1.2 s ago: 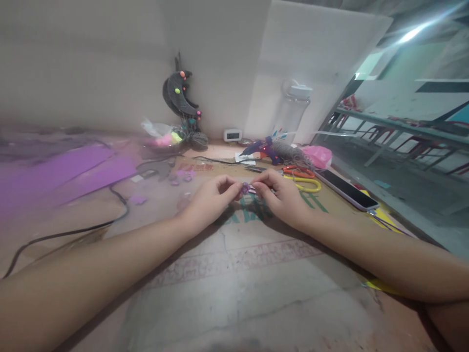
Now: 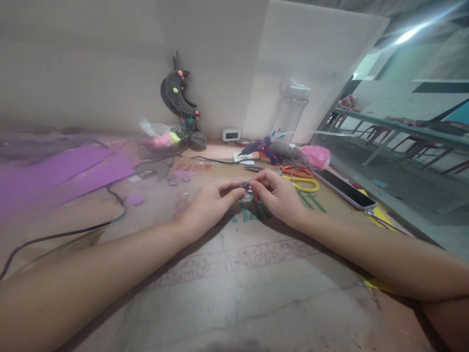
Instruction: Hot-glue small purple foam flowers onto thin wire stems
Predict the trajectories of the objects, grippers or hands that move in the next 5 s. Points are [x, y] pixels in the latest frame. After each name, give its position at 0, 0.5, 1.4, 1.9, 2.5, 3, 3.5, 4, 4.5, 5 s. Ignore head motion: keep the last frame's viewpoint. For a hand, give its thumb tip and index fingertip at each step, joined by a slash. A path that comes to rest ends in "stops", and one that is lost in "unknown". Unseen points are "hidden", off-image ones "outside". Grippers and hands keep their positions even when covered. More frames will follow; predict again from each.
left hand: [245, 191]/[252, 187] [242, 183]/[244, 193] [246, 191]/[252, 189] [244, 188]/[251, 192] [247, 191]/[251, 194] [245, 195]/[249, 197] [243, 188]/[250, 198] [245, 186]/[253, 190] [244, 187]/[253, 195] [245, 191]/[248, 194]
right hand: [250, 182]/[253, 187] [251, 187]/[248, 182] [248, 184]/[252, 189] [247, 186]/[250, 189] [248, 187]/[248, 191] [248, 189]/[249, 197] [247, 185]/[252, 188] [245, 186]/[247, 182] [246, 185]/[246, 185] [247, 182]/[249, 187]

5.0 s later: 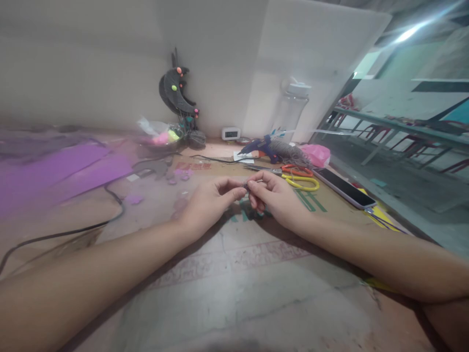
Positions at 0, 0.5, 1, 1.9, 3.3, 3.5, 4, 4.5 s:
left hand: [245, 190]/[248, 193] [245, 187]/[243, 192] [243, 185]/[243, 184] [242, 185]/[242, 192] stops

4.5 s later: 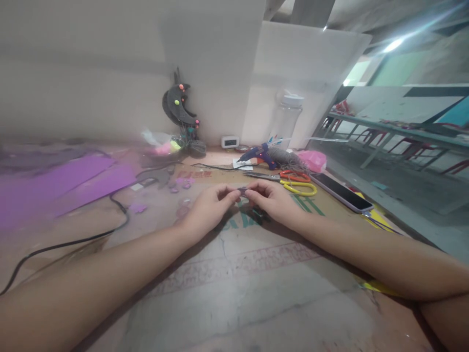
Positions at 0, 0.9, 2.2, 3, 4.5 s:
blue hot glue gun: [257, 153] [257, 153] [257, 153] [259, 152] [274, 196]
right hand: [244, 193]/[245, 196] [246, 188]/[245, 192] [274, 157]/[278, 162] [259, 161]/[263, 160] [267, 202]/[276, 204]

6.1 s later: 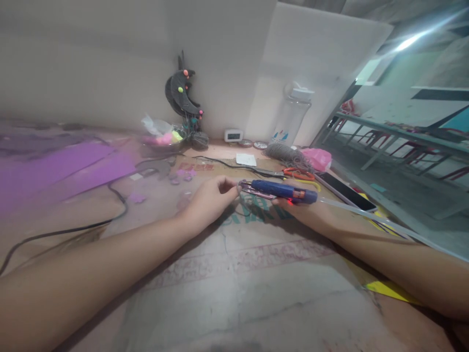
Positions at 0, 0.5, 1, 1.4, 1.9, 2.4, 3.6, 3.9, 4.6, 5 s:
blue hot glue gun: [280, 191] [290, 174] [272, 140] [264, 148] stops
right hand: [274, 199]/[280, 200] [282, 179]/[282, 192] [268, 150]/[271, 150] [267, 162]/[272, 158] [242, 207]/[253, 201] [256, 189]/[250, 188] [253, 188]/[253, 183] [254, 190]/[245, 179] [257, 188]/[254, 183] [256, 188]/[254, 186]

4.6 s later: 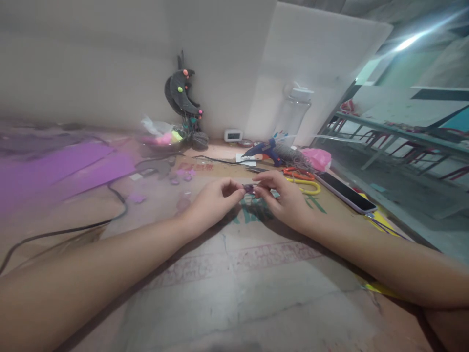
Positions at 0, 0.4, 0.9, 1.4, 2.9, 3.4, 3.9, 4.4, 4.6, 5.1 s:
right hand: [257, 188]/[254, 183] [256, 188]/[254, 186] [254, 187]/[259, 193] [252, 192]/[256, 196] [249, 190]/[251, 196] [250, 186]/[253, 191] [250, 189]/[253, 191] [254, 185]/[251, 192] stops

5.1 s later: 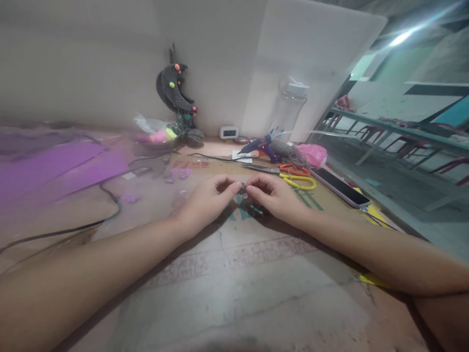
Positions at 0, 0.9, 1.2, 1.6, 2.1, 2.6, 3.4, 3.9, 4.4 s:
left hand: [242, 183]/[242, 192] [242, 190]/[244, 191] [242, 189]/[245, 193] [235, 174]/[242, 177] [233, 177]/[229, 180] [235, 184]/[232, 179] [235, 183]/[232, 174] [234, 184]/[232, 179] [231, 183]/[231, 179]
right hand: [246, 189]/[246, 192] [246, 189]/[247, 191] [246, 189]/[247, 192] [248, 181]/[251, 187] [250, 174]/[252, 182] [248, 176]/[251, 182] stops

